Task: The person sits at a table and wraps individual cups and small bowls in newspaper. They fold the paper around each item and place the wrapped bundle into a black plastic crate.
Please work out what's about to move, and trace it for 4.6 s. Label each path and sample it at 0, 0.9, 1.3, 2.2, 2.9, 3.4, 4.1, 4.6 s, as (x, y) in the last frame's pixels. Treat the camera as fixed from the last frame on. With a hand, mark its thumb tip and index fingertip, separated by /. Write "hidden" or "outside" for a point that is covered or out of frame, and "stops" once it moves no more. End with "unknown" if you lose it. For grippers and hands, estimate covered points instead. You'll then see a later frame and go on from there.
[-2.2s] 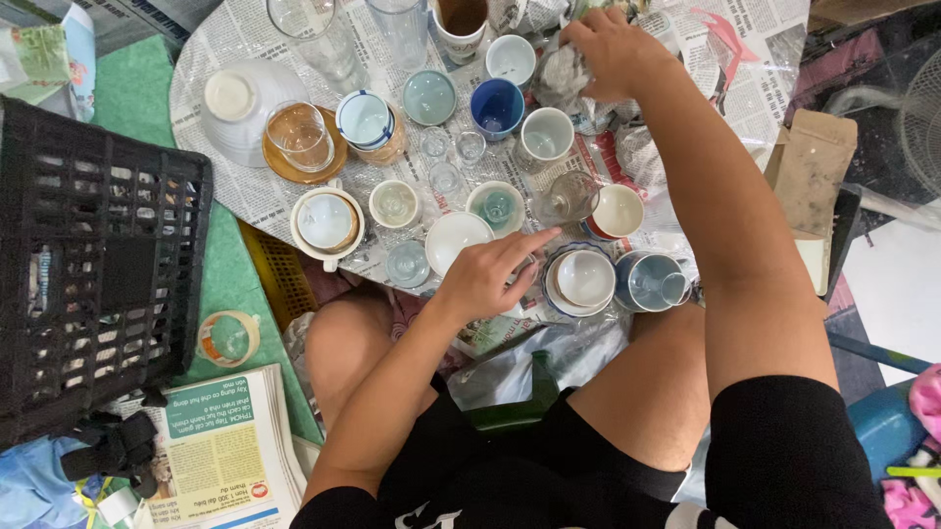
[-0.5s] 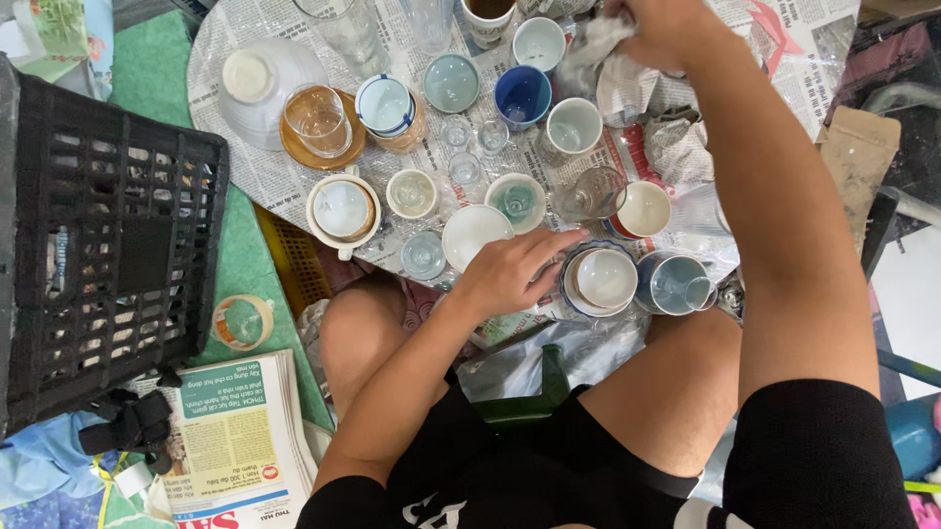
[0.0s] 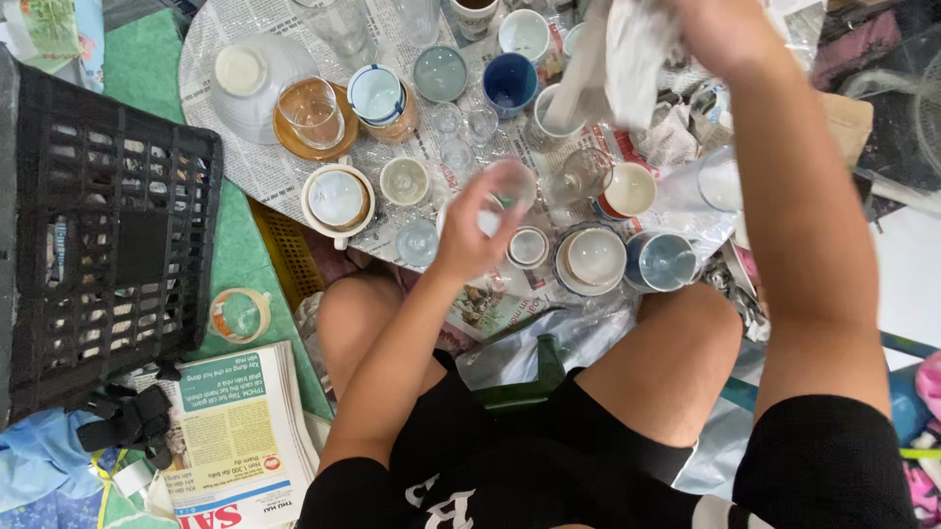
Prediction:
newspaper sheet with blue headline: (617, 62) (521, 209) (519, 202) (524, 231) (534, 245) (524, 241) (559, 259) (551, 258)
left hand: (526, 202)/(518, 158) (480, 192)/(478, 180) (485, 194)/(480, 195) (477, 220)/(481, 195) (476, 230)/(473, 222) (459, 234)/(461, 194) (491, 257)/(487, 250) (499, 268)/(488, 251)
right hand: outside (573, 221)/(585, 170) (536, 234)/(567, 183) (595, 208)/(603, 183) (661, 179)/(618, 156) (579, 229)/(585, 212) (617, 187)/(631, 203) (595, 206)/(619, 216)

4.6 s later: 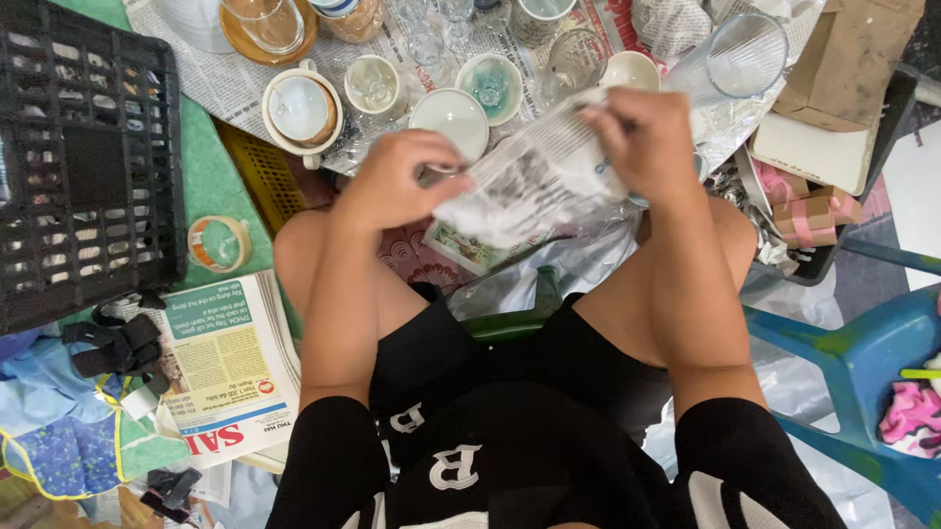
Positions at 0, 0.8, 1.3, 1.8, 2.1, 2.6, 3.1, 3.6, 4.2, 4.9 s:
newspaper sheet with blue headline: (532, 173) (502, 107) (518, 155) (492, 158) (498, 193) (506, 120) (502, 149) (496, 139) (499, 132) (487, 141)
left hand: (475, 185)/(464, 169) (461, 117)/(455, 108) (429, 138)/(457, 132) (444, 145)/(460, 118) (488, 156)/(483, 142) (474, 133)/(466, 118) (450, 149)/(476, 146) (463, 148)/(470, 108) (472, 127)/(472, 114) (447, 139)/(472, 129)
right hand: (581, 113)/(608, 123) (528, 130)/(536, 92) (541, 123)/(539, 86) (535, 136)/(536, 110) (521, 142)/(524, 128) (519, 142)/(519, 95) (544, 128)/(531, 128) (520, 135)/(524, 113) (503, 151)/(518, 92) (499, 141)/(494, 105)

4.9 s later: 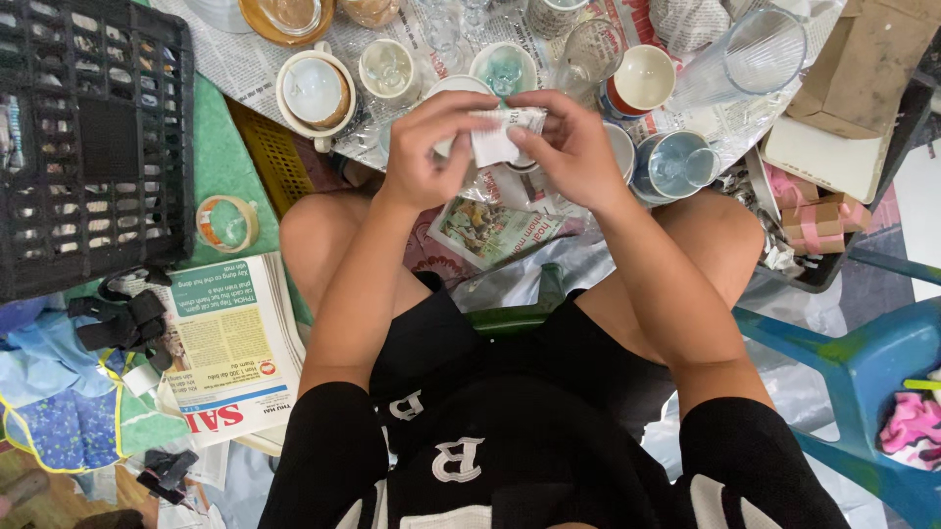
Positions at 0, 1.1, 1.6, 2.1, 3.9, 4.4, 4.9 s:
right hand: (514, 136)/(511, 99) (325, 329)/(280, 298) (394, 304)/(370, 269) (693, 136)/(728, 101) unknown

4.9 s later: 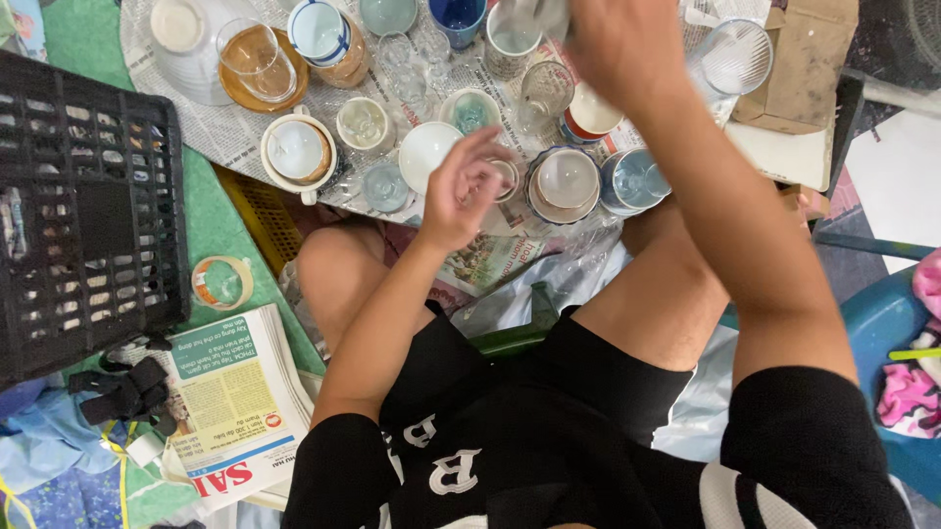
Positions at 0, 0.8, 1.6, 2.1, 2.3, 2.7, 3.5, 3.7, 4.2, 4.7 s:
newspaper sheet with blue headline and photo: hidden (453, 167) (452, 139) (475, 152) (445, 138) (443, 152) (468, 174) (476, 175) (487, 168) (478, 173)
white cup with blue floral pattern: hidden hidden hidden (478, 183) (489, 183) (510, 147) (554, 68) (561, 57) stops
left hand: (495, 181)/(495, 131) (387, 166)/(438, 120) (366, 153)/(413, 119) (404, 150)/(424, 119) (390, 144)/(388, 113) (366, 149)/(378, 117) (383, 150)/(411, 129) (394, 147)/(406, 118) (393, 161)/(407, 93) (371, 137)/(361, 109)

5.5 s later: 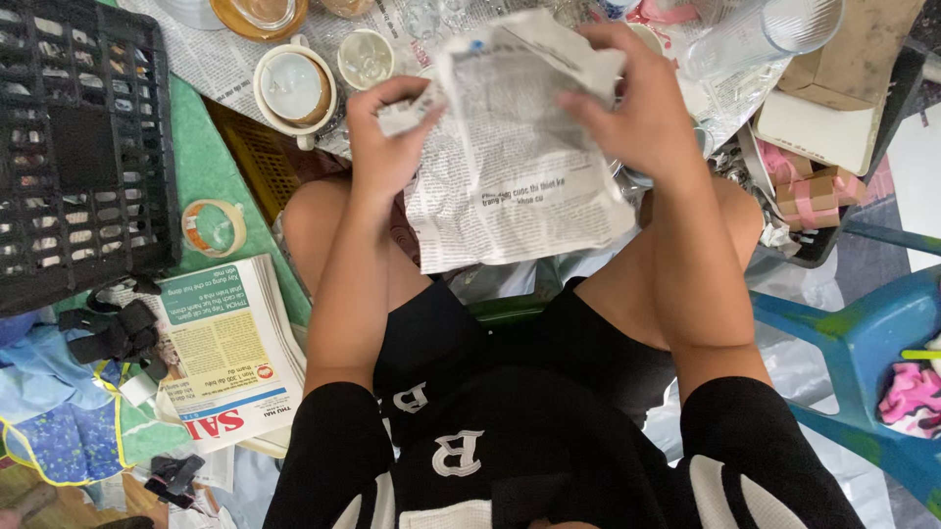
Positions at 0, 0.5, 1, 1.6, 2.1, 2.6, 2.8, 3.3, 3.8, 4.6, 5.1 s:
newspaper sheet with blue headline and photo: (515, 147) (497, 144) (531, 146) (537, 120) (508, 170) (488, 97) (470, 90) (491, 147) (489, 145) (501, 178) (486, 96)
left hand: (439, 108)/(429, 90) (408, 85)/(395, 64) (457, 132)/(445, 80) (437, 160)/(439, 107) (485, 175)/(475, 156) (445, 117)/(440, 108) (439, 108)/(433, 95) (413, 120)/(423, 119) (393, 125)/(421, 116) (476, 164)/(467, 151) (449, 113)/(451, 88)
right hand: (581, 77)/(579, 71) (559, 111)/(558, 95) (602, 86)/(603, 66) (610, 74)/(637, 14) (524, 183)/(546, 93) (536, 82)/(553, 61) (509, 103)/(507, 87) (531, 97)/(526, 84) (527, 100)/(525, 81) (505, 138)/(512, 74) (529, 93)/(528, 79)

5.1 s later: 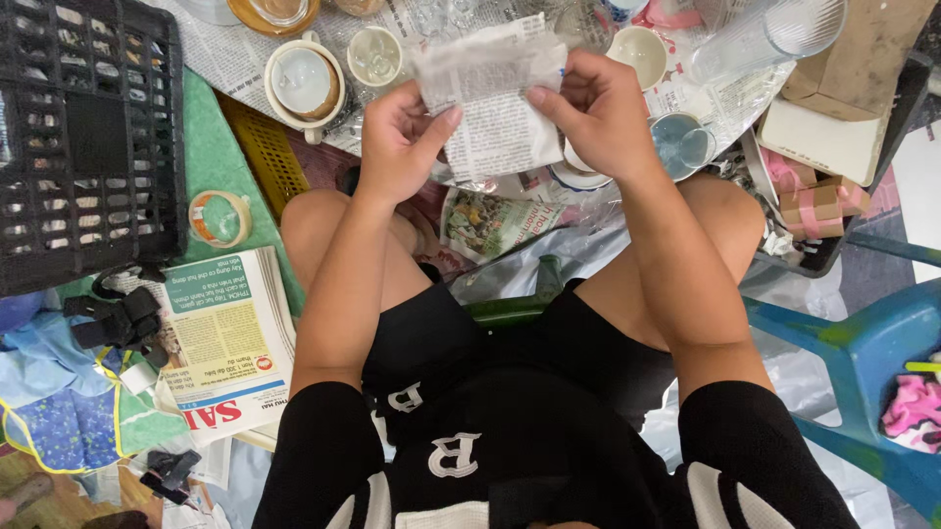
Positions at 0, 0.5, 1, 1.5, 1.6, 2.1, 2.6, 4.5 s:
newspaper sheet with blue headline and photo: (493, 100) (504, 132) (504, 150) (501, 118) (494, 107) (493, 133) (491, 121) hidden
left hand: (457, 116)/(459, 92) (439, 140)/(465, 137) (490, 140)/(489, 126) (485, 118)/(477, 103) (481, 114)/(472, 95) (455, 119)/(476, 121) (470, 109)/(472, 93) outside
right hand: (534, 99)/(534, 85) (527, 117)/(531, 92) (519, 113)/(526, 99) (520, 125)/(540, 41) (510, 136)/(516, 79) (543, 119)/(511, 107) (511, 115)/(510, 79) (491, 184)/(478, 163)

